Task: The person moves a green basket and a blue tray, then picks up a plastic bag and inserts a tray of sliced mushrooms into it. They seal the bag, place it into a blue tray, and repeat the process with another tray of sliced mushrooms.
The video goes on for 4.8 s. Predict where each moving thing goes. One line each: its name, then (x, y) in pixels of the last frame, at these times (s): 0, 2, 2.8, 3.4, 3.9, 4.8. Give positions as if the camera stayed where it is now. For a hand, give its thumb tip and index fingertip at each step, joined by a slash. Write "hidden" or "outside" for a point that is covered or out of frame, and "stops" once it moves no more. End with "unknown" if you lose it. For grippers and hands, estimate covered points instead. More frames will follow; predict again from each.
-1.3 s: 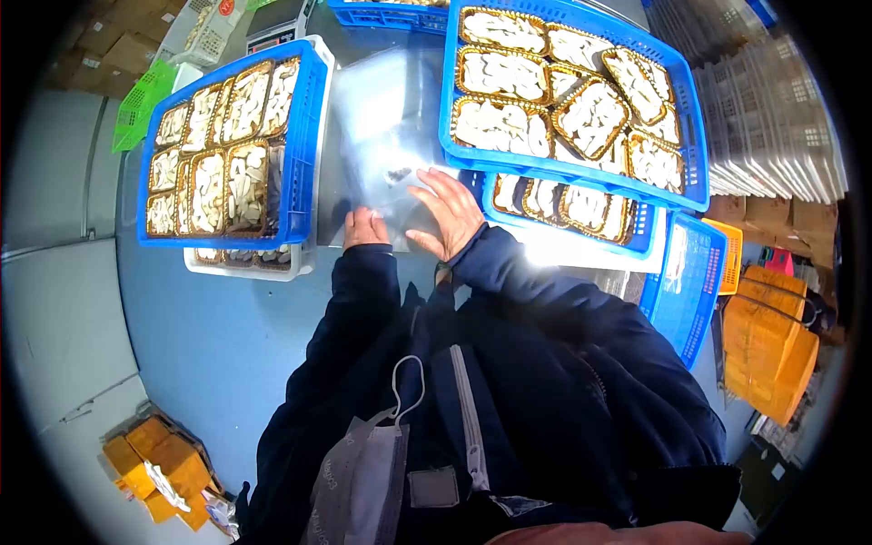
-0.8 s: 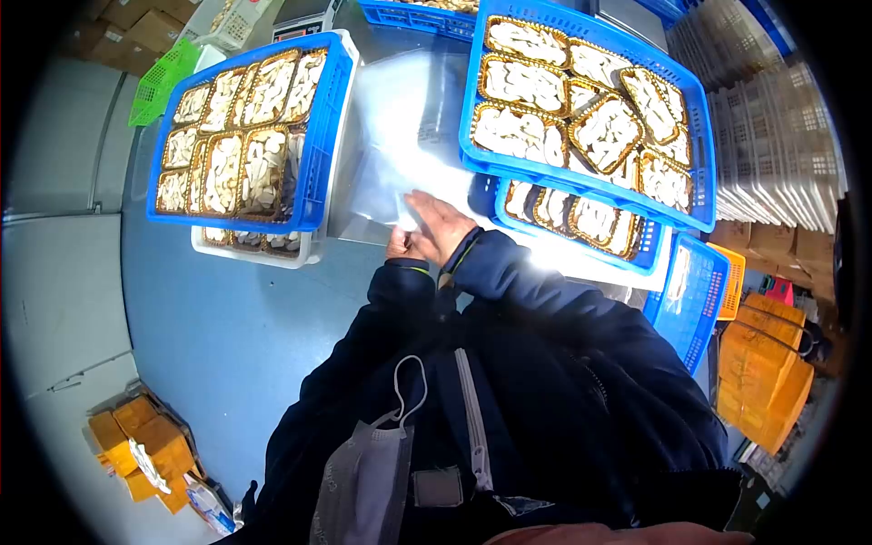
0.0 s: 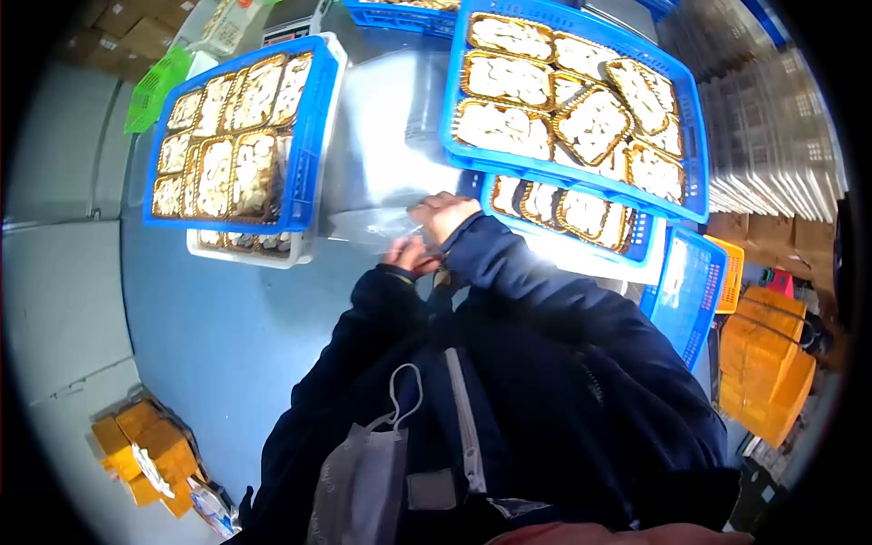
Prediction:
clear plastic bag: (377, 226) (370, 186) (376, 176) (368, 192) (381, 208) (437, 226)
gold tray of sliced mushrooms: (591, 124) (615, 130) (596, 114) (440, 256) (414, 307) (466, 297)
left hand: (412, 240)/(408, 238) (330, 230)/(323, 207) (343, 199)/(340, 180) (361, 199)/(355, 183) (355, 236)/(347, 208) (437, 278)/(471, 270)
right hand: (429, 224)/(418, 210) (630, 134)/(629, 137) (602, 150)/(601, 146) (504, 253)/(489, 249) (470, 295)/(459, 290) (513, 308)/(506, 277)

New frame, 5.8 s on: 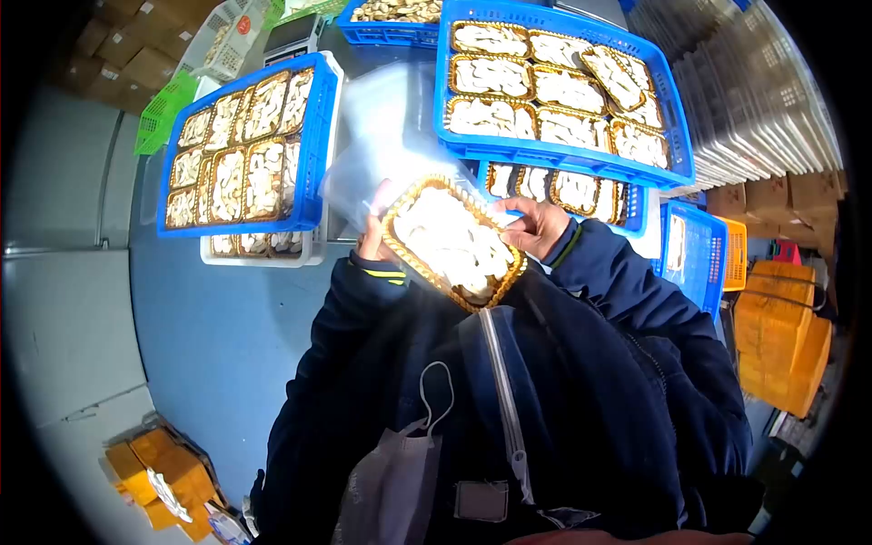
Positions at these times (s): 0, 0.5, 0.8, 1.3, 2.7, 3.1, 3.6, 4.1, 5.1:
clear plastic bag: (395, 202) (445, 194) (491, 196) (538, 198) (623, 233) (675, 230) (696, 262) (679, 258) (681, 255)
gold tray of sliced mushrooms: (452, 244) (481, 228) (511, 223) (547, 209) (626, 219) (675, 220) (696, 257) (680, 254) (680, 250)
left hand: (369, 215)/(397, 184) (423, 204)/(463, 196) (472, 203)/(511, 198) (537, 213)/(560, 212) (623, 214)/(634, 223) (694, 218)/(694, 228) (668, 232)/(674, 233) (641, 245)/(638, 246) (626, 251)/(625, 252)
right hand: (507, 236)/(498, 210) (546, 252)/(547, 247) (561, 265)/(559, 268) (600, 268)/(598, 263) (666, 297)/(668, 300) (697, 265)/(692, 254) (712, 292)/(708, 286) (692, 281)/(689, 277) (685, 275)/(690, 277)

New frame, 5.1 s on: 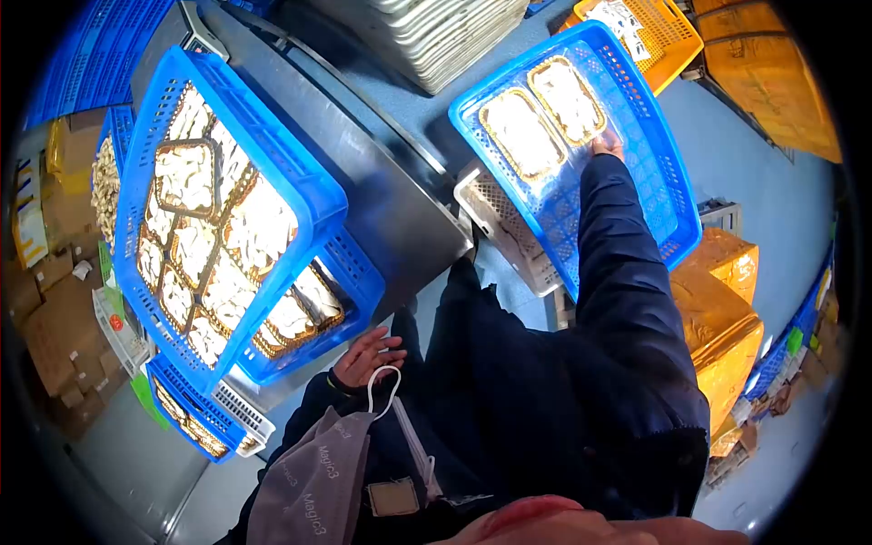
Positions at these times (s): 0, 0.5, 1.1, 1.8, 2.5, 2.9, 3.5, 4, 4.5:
clear plastic bag: hidden hidden hidden hidden (207, 353) (207, 353) (207, 353) (193, 391) (221, 415)
left hand: (366, 352)/(384, 329) (365, 357)/(382, 331) (368, 347)/(391, 330) (371, 338)/(395, 323) (269, 405)/(277, 394) (254, 404)/(257, 396) (261, 382)/(259, 377) (234, 403)/(239, 390) (230, 436)/(232, 435)
right hand: (595, 137)/(605, 131) (593, 135)/(606, 136) (540, 122)/(541, 113) (543, 125)/(543, 105) (258, 415)/(261, 413) (237, 384)/(209, 368) (247, 378)/(228, 367) (190, 408)/(189, 404) (216, 424)/(223, 426)

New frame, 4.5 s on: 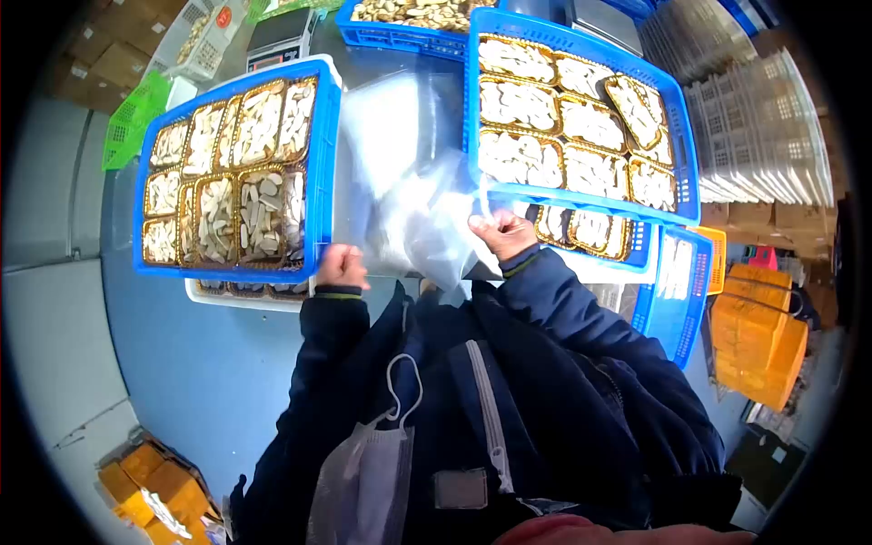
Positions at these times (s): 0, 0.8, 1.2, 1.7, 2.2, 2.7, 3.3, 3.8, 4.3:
clear plastic bag: (433, 221) (446, 203) (394, 192) (443, 233) (429, 236) (444, 233) (435, 230) (436, 233) (434, 237)
gold tray of sliced mushrooms: (632, 112) (632, 112) (632, 112) (632, 112) (617, 101) (616, 100) (614, 101) (612, 138) (447, 323)
left hand: (370, 254)/(367, 255) (438, 259)/(418, 251) (394, 221)/(388, 221) (479, 240)/(474, 242) (391, 284)/(387, 280) (416, 287)/(409, 282) (402, 257)/(396, 255) (401, 230)/(398, 239) (401, 259)/(391, 259)
right hand: (471, 223)/(485, 234) (487, 231)/(475, 245) (484, 298)/(483, 299) (473, 257)/(456, 243) (652, 124)/(653, 123) (654, 122)/(659, 123) (648, 119)/(649, 119) (663, 171)/(659, 169) (519, 322)/(514, 323)

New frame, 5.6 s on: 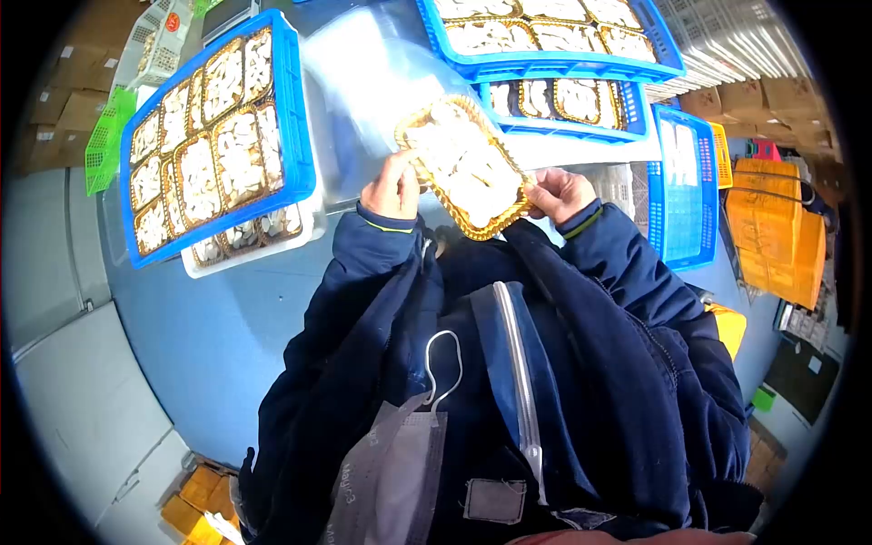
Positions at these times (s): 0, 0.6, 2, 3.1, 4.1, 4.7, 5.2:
clear plastic bag: (416, 116) (424, 134) (423, 138) (430, 111) (509, 119) (513, 123) (520, 127)
gold tray of sliced mushrooms: (463, 166) (464, 186) (467, 193) (466, 141) (521, 130) (524, 131) (526, 135)
left hand: (411, 170)/(417, 152) (438, 219)/(451, 196) (421, 161)/(462, 158) (438, 154)/(459, 137) (498, 142)/(523, 148) (498, 142)/(529, 148) (506, 144)/(534, 142)
right hand: (529, 187)/(524, 188) (523, 210)/(523, 203) (525, 225)/(526, 180) (530, 189)/(527, 184) (545, 214)/(548, 214) (550, 202)/(550, 183) (562, 187)/(557, 193)

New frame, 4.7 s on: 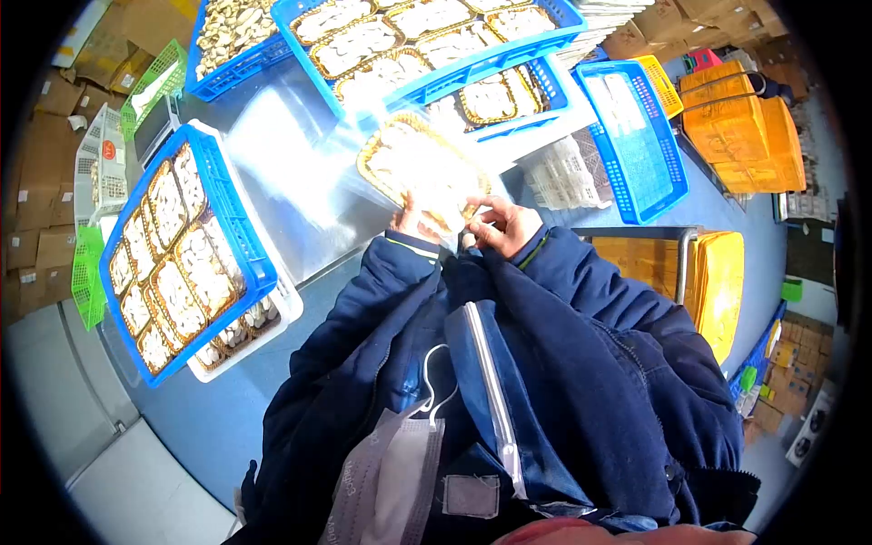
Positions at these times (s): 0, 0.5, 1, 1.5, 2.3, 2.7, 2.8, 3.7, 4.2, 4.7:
clear plastic bag: (413, 166) (422, 166) (438, 167) (506, 149) (595, 116) (632, 127) (639, 148) (615, 171) (630, 159) (630, 159)
gold tray of sliced mushrooms: (424, 170) (428, 173) (435, 167) (495, 144) (585, 111) (632, 127) (638, 147) (614, 170) (629, 158) (629, 158)
left hand: (405, 190)/(442, 178) (412, 190)/(445, 171) (416, 183)/(445, 164) (491, 157)/(507, 145) (602, 106)/(603, 105) (590, 110)/(591, 115) (568, 112)/(582, 118) (581, 136)/(579, 137) (553, 129)/(558, 136) (344, 218)/(347, 217)
right hand: (476, 225)/(472, 205) (485, 204)/(484, 211) (520, 191)/(524, 192) (566, 178)/(568, 183) (634, 144)/(625, 136) (660, 161)/(654, 157) (659, 176)/(654, 175) (631, 193)/(634, 194) (629, 101)/(624, 102) (347, 189)/(323, 169)

